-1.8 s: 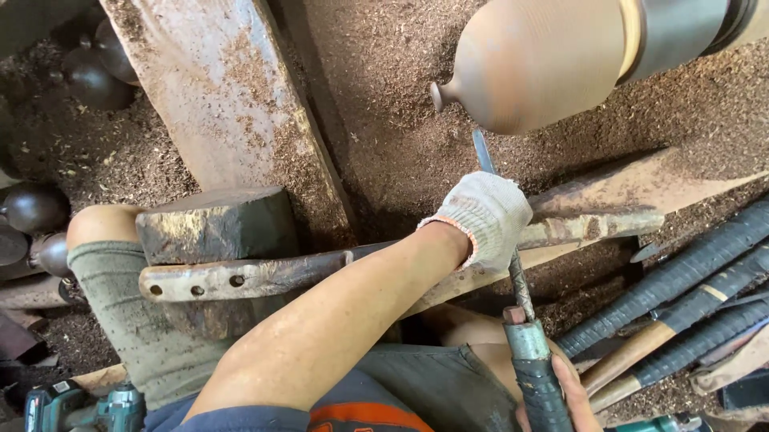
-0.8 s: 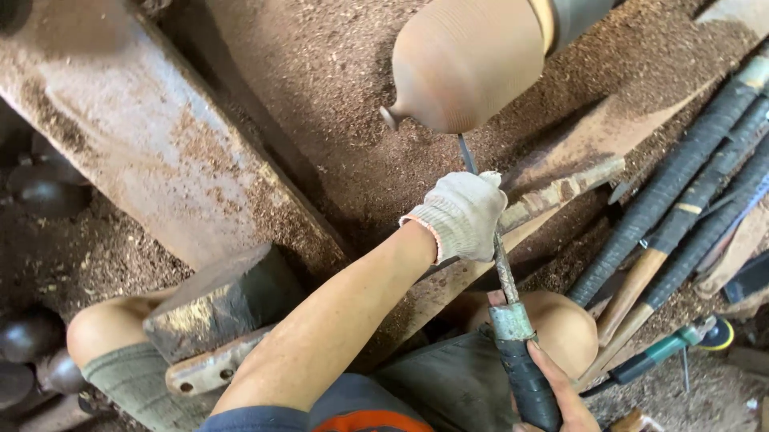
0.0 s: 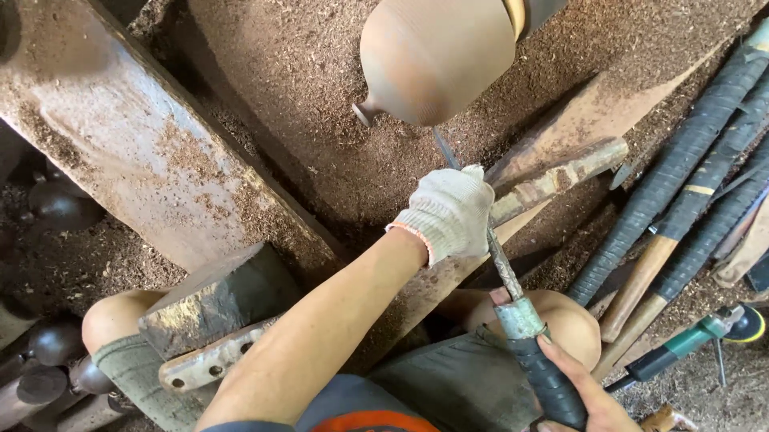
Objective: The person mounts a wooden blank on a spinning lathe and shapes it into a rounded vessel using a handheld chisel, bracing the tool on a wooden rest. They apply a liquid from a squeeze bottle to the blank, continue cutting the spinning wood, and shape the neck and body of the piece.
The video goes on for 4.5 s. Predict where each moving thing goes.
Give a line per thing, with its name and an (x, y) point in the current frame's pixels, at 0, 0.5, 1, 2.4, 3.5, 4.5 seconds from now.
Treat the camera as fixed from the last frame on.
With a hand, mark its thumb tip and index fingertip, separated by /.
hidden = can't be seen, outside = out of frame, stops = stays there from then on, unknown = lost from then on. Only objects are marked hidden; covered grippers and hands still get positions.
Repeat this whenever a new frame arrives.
long chisel with black-wrapped handle: (514, 300) (516, 297) (505, 306) (531, 286) (508, 302) (537, 276)
right hand: (540, 424)/(542, 345) (536, 419)/(542, 346) (507, 426)/(523, 353) (566, 391)/(568, 333) (516, 414)/(533, 351) (575, 317)/(563, 327)

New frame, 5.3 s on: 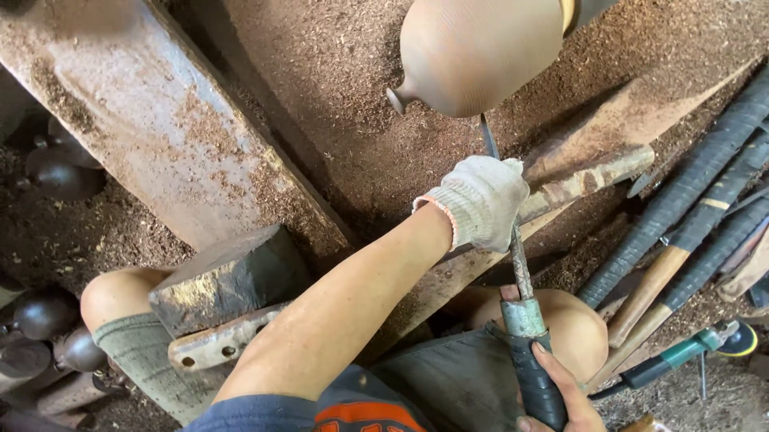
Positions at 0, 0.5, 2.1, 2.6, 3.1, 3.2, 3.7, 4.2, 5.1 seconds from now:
long chisel with black-wrapped handle: (523, 300) (528, 320) (515, 292) (523, 281) (518, 288) (520, 291) (524, 284) (520, 281) (526, 280)
left hand: (496, 234)/(494, 209) (510, 212)/(542, 171) (475, 226)/(475, 201) (478, 219)/(478, 190) (479, 230)/(477, 203) (478, 228)/(478, 205) (481, 227)/(480, 194) stops
right hand: (517, 416)/(539, 354) (571, 416)/(589, 376) unknown

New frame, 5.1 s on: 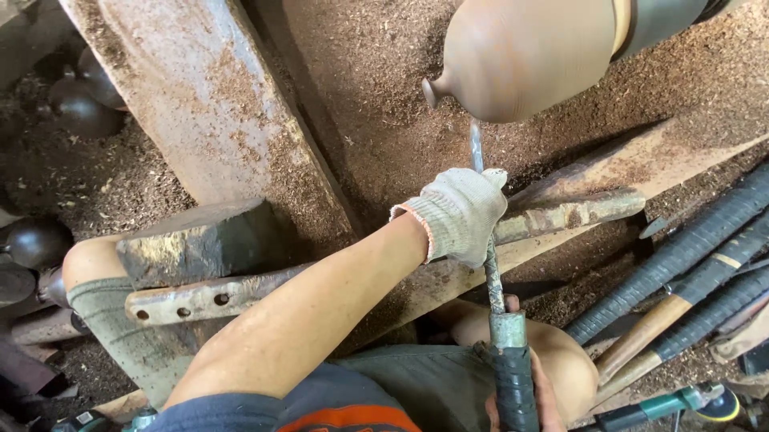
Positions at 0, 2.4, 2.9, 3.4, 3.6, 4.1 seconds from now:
long chisel with black-wrapped handle: (500, 312) hidden hidden hidden (622, 307) (570, 285)
wooden tool rest bar with three holes: (384, 257) (393, 228) (385, 275) stops
left hand: (469, 252)/(472, 225) (323, 227)/(315, 213) (438, 132)/(391, 54) (503, 174)/(548, 139) (567, 216)/(628, 187) (519, 235)/(519, 189)

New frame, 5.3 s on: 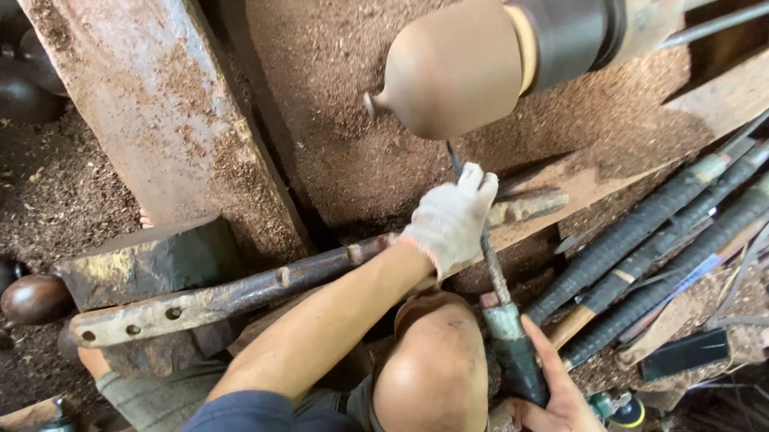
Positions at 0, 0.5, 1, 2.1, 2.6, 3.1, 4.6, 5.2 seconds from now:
long chisel with black-wrapped handle: (502, 304) (531, 293) (526, 297) (523, 294) (529, 286) (522, 294) (524, 289) (545, 279)
left hand: (471, 240)/(484, 202) (476, 224)/(470, 211) (485, 234)/(478, 206) (486, 228)/(483, 200) (483, 232)/(473, 210) (487, 230)/(487, 202) (488, 237)/(487, 212) (490, 231)/(483, 217)
right hand: (512, 409)/(522, 326) (565, 402)/(552, 315) (556, 399)/(545, 320) (544, 397)/(535, 316) (553, 372)/(552, 306) (526, 387)/(541, 317) (535, 382)/(541, 311) (574, 369)/(569, 299)

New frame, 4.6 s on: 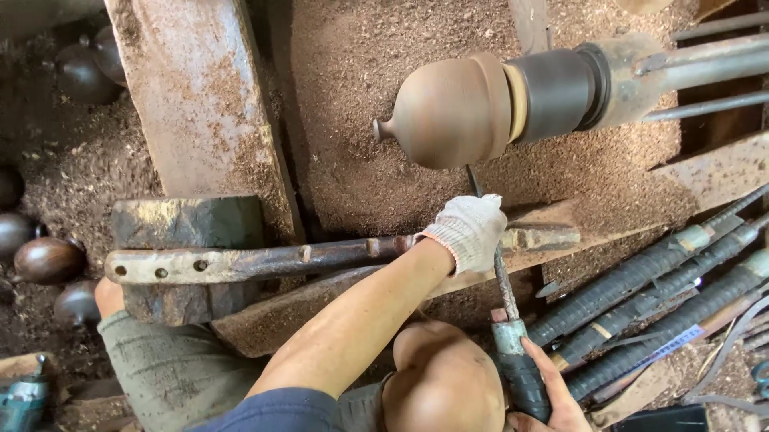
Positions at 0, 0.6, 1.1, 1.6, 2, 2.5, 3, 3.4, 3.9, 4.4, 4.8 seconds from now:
long chisel with black-wrapped handle: (511, 319) (533, 313) (525, 320) (519, 335) (542, 323) (539, 322) (538, 324) (546, 318) (538, 314) (530, 308) (529, 308)
left hand: (482, 261)/(484, 238) (484, 256)/(480, 242) (491, 260)/(489, 241) (495, 262)/(519, 204) (508, 229)/(513, 215) (511, 219)/(508, 215) (522, 209)/(515, 208) (508, 211)/(504, 206) (516, 204)/(510, 205) (522, 210)/(528, 197) (509, 216)/(509, 212)
right hand: (510, 417)/(525, 346) (552, 411)/(555, 339) (530, 408)/(542, 343) outside/(543, 358) outside/(565, 349) outside/(550, 349) (534, 428)/(546, 352) (558, 429)/(559, 345) (539, 419)/(549, 346) (541, 417)/(544, 339) (543, 419)/(544, 341)

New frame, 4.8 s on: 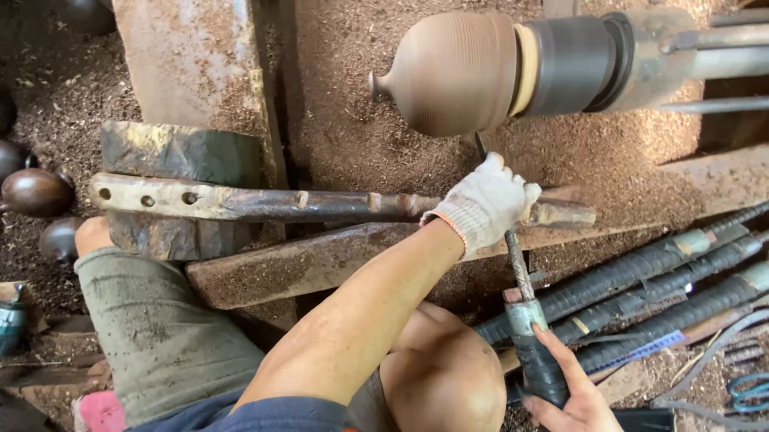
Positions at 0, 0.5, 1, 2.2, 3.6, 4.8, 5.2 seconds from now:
long chisel with black-wrapped handle: (526, 299) (518, 297) (526, 296) (524, 296) (553, 349) (538, 299) (533, 297)
left hand: (519, 201)/(519, 197) (520, 201)/(523, 195) (517, 201)/(516, 195) (514, 220)/(526, 203) (457, 167)/(457, 81) (483, 239)/(473, 221) (484, 233)/(476, 217)
right hand: (526, 410)/(537, 333) (509, 399)/(527, 329) (524, 402)/(534, 324) (506, 397)/(528, 331) (543, 431)/(571, 373) (567, 402)/(552, 311) (551, 402)/(548, 311)

